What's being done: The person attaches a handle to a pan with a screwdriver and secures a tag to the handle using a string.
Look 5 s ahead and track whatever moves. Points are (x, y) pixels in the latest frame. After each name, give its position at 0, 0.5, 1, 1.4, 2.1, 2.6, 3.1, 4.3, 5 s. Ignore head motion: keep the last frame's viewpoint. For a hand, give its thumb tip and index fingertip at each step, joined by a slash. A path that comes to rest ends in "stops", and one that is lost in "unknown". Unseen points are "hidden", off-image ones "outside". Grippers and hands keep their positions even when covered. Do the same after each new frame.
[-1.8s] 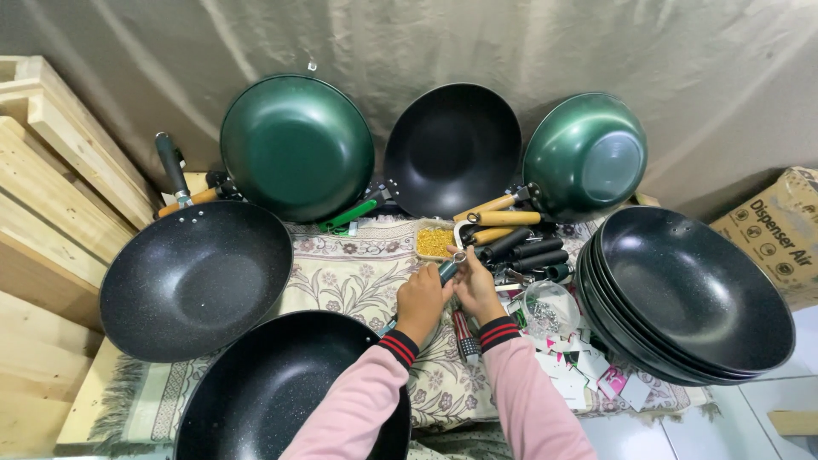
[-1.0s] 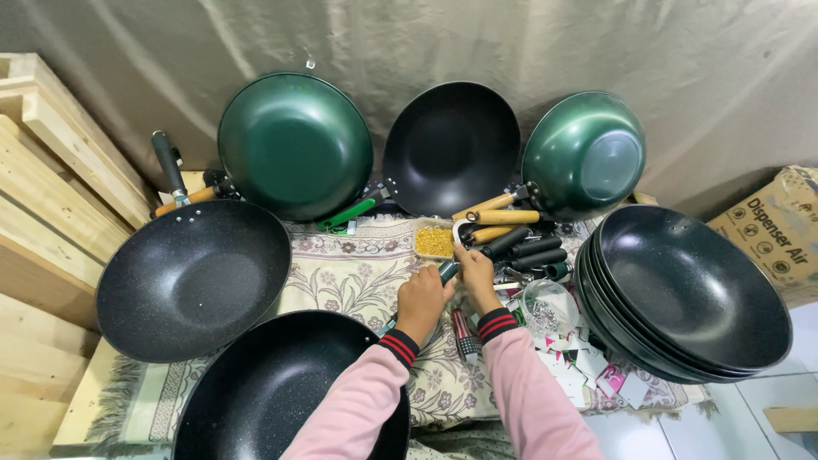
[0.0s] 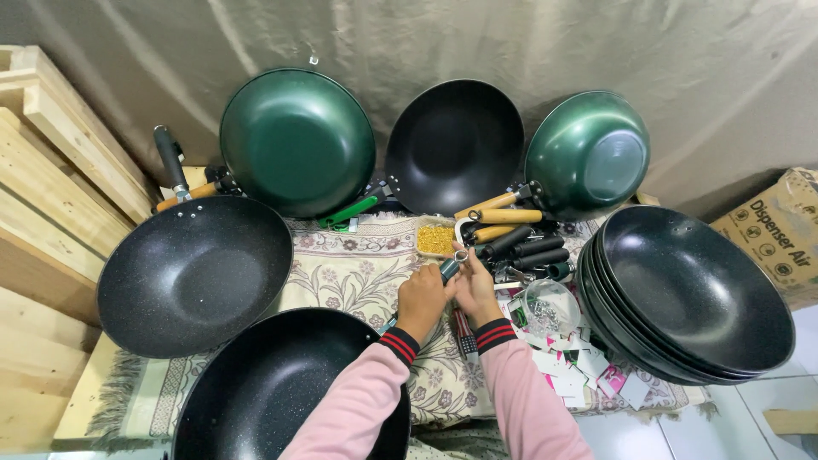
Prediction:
right hand: (471, 247)/(455, 244) (454, 245)/(461, 263) (456, 247)/(447, 245) (467, 248)/(456, 237) (470, 239)/(471, 233) (468, 248)/(461, 259) (465, 245)/(462, 255) (471, 247)/(453, 244) (471, 240)/(459, 250)

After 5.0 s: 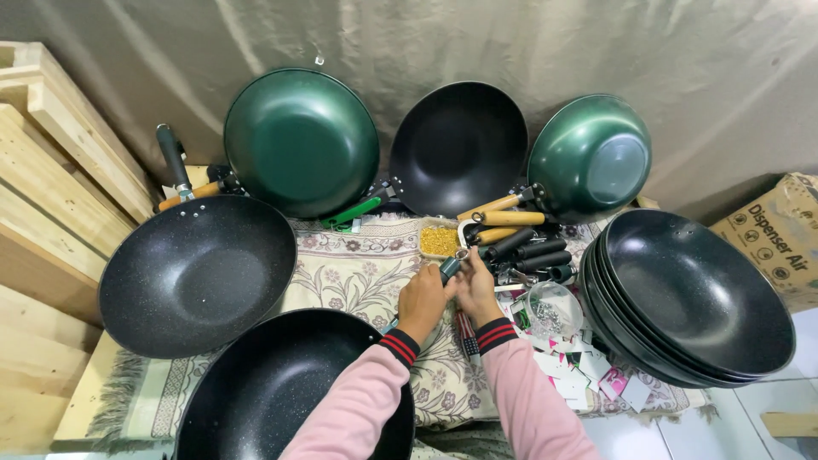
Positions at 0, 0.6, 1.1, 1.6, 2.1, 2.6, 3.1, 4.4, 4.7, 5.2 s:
right hand: (473, 242)/(461, 252) (454, 247)/(459, 264) (471, 252)/(453, 245) (465, 252)/(454, 252) (470, 242)/(464, 262) (461, 244)/(456, 254) (468, 246)/(449, 243) (464, 244)/(459, 259) (458, 248)/(457, 251) (454, 243)/(451, 243)

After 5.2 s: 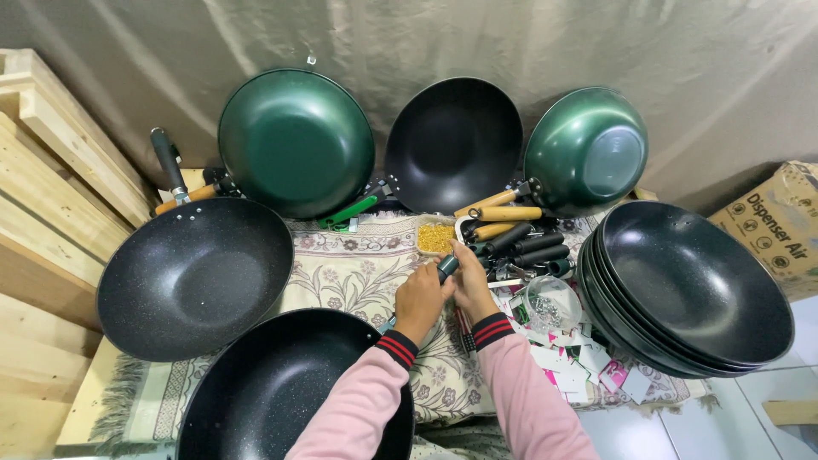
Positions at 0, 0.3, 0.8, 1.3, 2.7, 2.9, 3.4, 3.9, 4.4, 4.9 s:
black speckled wok with dark handle: (295, 397) (294, 399) (290, 399) (316, 391) stops
left hand: (451, 278)/(433, 276) (445, 283)/(427, 278) (409, 318)/(392, 321) (426, 303)/(409, 309) stops
right hand: (453, 240)/(451, 240) (449, 240)/(444, 231) (463, 246)/(446, 238) (459, 234)/(457, 227) (470, 228)/(464, 236) (476, 232)/(455, 226) (458, 233)/(461, 246) (469, 235)/(458, 239) (476, 240)/(468, 245) (466, 234)/(462, 241)

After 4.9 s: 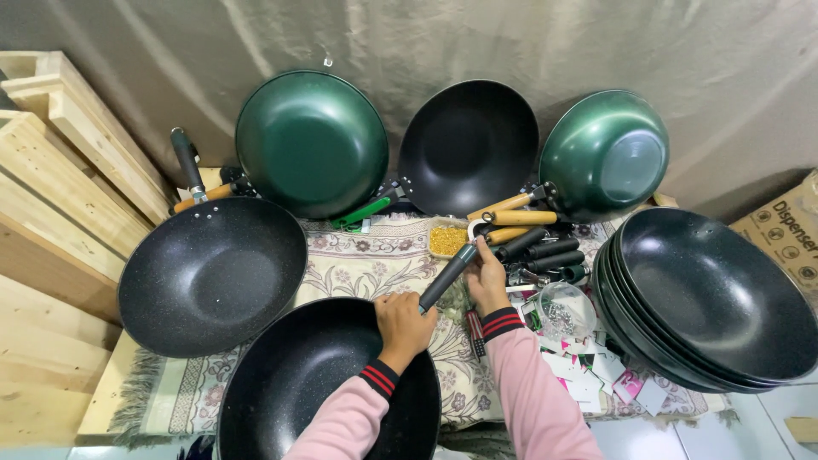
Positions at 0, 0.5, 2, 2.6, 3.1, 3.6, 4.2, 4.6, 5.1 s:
black speckled wok with dark handle: (329, 388) (329, 391) (329, 392) (328, 393) (349, 385) stops
thin tag string: hidden hidden hidden hidden hidden hidden hidden (439, 242) (462, 259)
left hand: (433, 307)/(418, 309) (432, 309)/(418, 310) (430, 310)/(424, 301) (428, 311)/(421, 310) (454, 305)/(445, 299) (438, 256)/(434, 255) (428, 262)/(429, 264) (444, 262)/(439, 248) (443, 260)/(454, 264)
right hand: (480, 236)/(475, 243) (471, 236)/(479, 250) (484, 236)/(462, 234) (486, 237)/(466, 240) (494, 243)/(506, 228) (449, 244)/(444, 243) (442, 251)/(443, 254) (441, 242)/(441, 235) (471, 246)/(474, 234)

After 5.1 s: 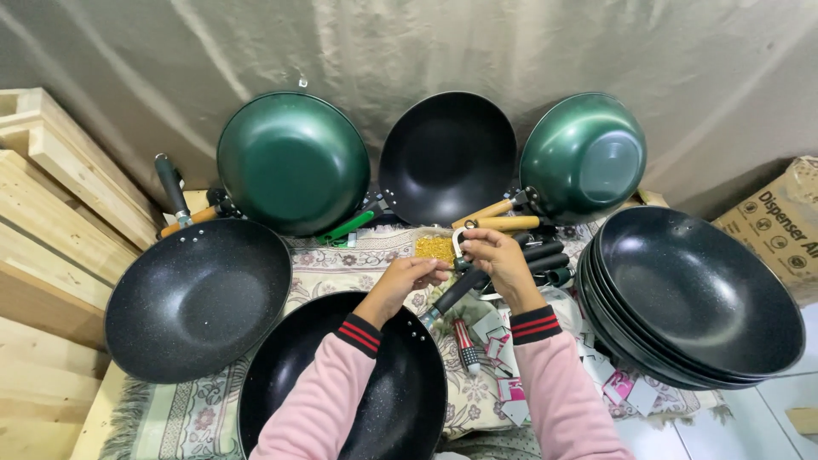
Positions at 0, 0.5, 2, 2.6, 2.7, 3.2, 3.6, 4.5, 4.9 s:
pink and white paper tag: hidden hidden (491, 304) (435, 293) (432, 292) (422, 305) (423, 305) (420, 297) (424, 303)
thin tag string: (455, 258) (459, 268) hidden hidden hidden (437, 292) (440, 288) (437, 281) (427, 284)
left hand: (436, 260)/(448, 264) (447, 277)/(453, 279) (479, 312)/(478, 311) (440, 294)/(439, 297) (434, 293)/(435, 295) (426, 300)/(423, 302) (426, 302)/(425, 303) (418, 303)/(407, 273) (423, 304)/(419, 276)
right hand: (462, 245)/(465, 233) (467, 258)/(471, 246) (511, 295)/(500, 276) (445, 292)/(447, 288) (437, 299)/(440, 290) (441, 296)/(441, 294) (443, 294)/(447, 284) (443, 292)/(448, 273) (428, 299)/(433, 281)

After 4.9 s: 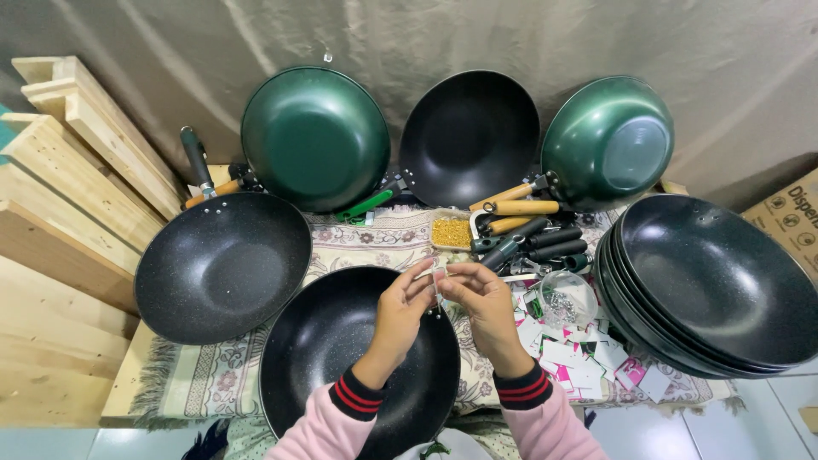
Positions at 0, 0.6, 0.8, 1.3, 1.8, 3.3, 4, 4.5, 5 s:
pink and white paper tag: (436, 286) (435, 289) (437, 288) (437, 288) (439, 290) (437, 309) (437, 299) (440, 295) (468, 305)
thin tag string: (440, 267) (440, 267) (442, 266) (442, 269) (441, 270) (435, 280) (433, 279) (428, 275) (459, 285)
left hand: (435, 287)/(432, 259) (432, 287)/(438, 265) (436, 288)/(441, 262) (438, 294)/(441, 264) (438, 296)/(443, 269) (437, 294)/(436, 297) (419, 270)/(419, 274) (417, 266)/(418, 270) (445, 270)/(445, 275)
right hand: (440, 282)/(446, 264) (441, 284)/(443, 269) (443, 284)/(448, 263) (445, 285)/(443, 266) (448, 286)/(443, 266) (450, 300)/(439, 274) (447, 297)/(445, 277) (459, 296)/(459, 281) (479, 290)/(471, 281)

